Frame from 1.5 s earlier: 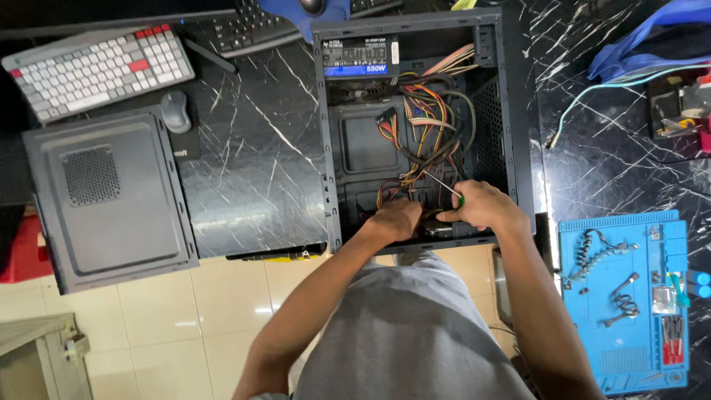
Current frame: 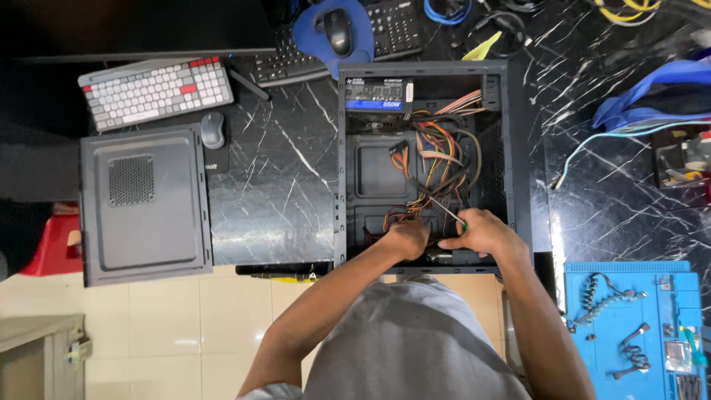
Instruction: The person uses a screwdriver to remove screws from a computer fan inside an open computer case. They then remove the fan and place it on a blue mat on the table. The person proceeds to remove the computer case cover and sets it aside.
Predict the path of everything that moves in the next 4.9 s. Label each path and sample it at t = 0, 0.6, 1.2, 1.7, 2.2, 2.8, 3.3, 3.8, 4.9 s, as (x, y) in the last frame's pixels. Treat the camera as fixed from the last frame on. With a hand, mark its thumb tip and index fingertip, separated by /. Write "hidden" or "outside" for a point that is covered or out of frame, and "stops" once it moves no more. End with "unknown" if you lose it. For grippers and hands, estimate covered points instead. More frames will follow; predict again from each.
black open computer case: (428, 167) (428, 167) (433, 173) (428, 178) (434, 180) (497, 74) (517, 121) (521, 164) (558, 181)
green-handled screwdriver: (457, 219) (457, 220) (522, 144) (517, 108) (519, 101) (623, 37) (643, 146) (600, 207) hidden
left hand: (409, 249)/(410, 249) (398, 219)/(396, 220) (365, 144)/(332, 108) (342, 134)/(326, 127) (341, 145)/(329, 128) (376, 119)/(360, 98) (403, 199)/(392, 175) (398, 228)/(386, 195) (416, 243)/(397, 230)
right hand: (439, 248)/(462, 240) (439, 249)/(462, 242) (493, 155)/(519, 154) (487, 127)/(525, 109) (496, 121)/(529, 111) (587, 58)/(622, 48) (613, 135)/(639, 118) (598, 168)/(642, 154) (381, 171)/(379, 161)

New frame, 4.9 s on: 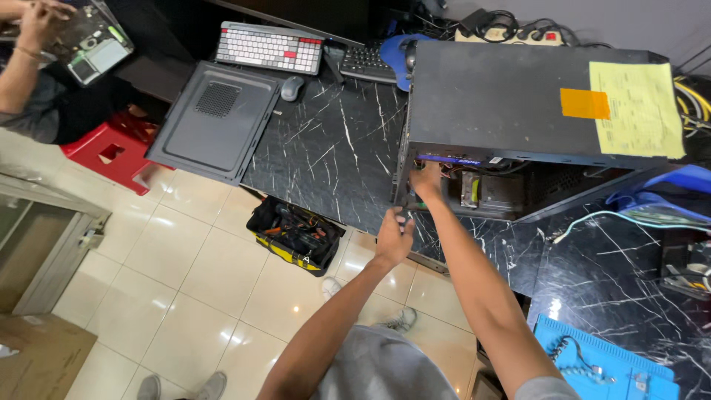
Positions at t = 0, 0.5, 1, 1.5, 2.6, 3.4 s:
green-handled screwdriver: hidden hidden hidden (472, 272) outside outside
silver metal I/O shield plate: (402, 219) (417, 243) (414, 243) (463, 247) outside outside
left hand: (410, 221)/(400, 209) (428, 245)/(421, 235) (423, 248)/(420, 236) (450, 258)/(448, 253) outside outside
right hand: (407, 165)/(409, 157) (405, 157)/(406, 153) (417, 171)/(418, 167) (471, 260)/(470, 259) outside outside

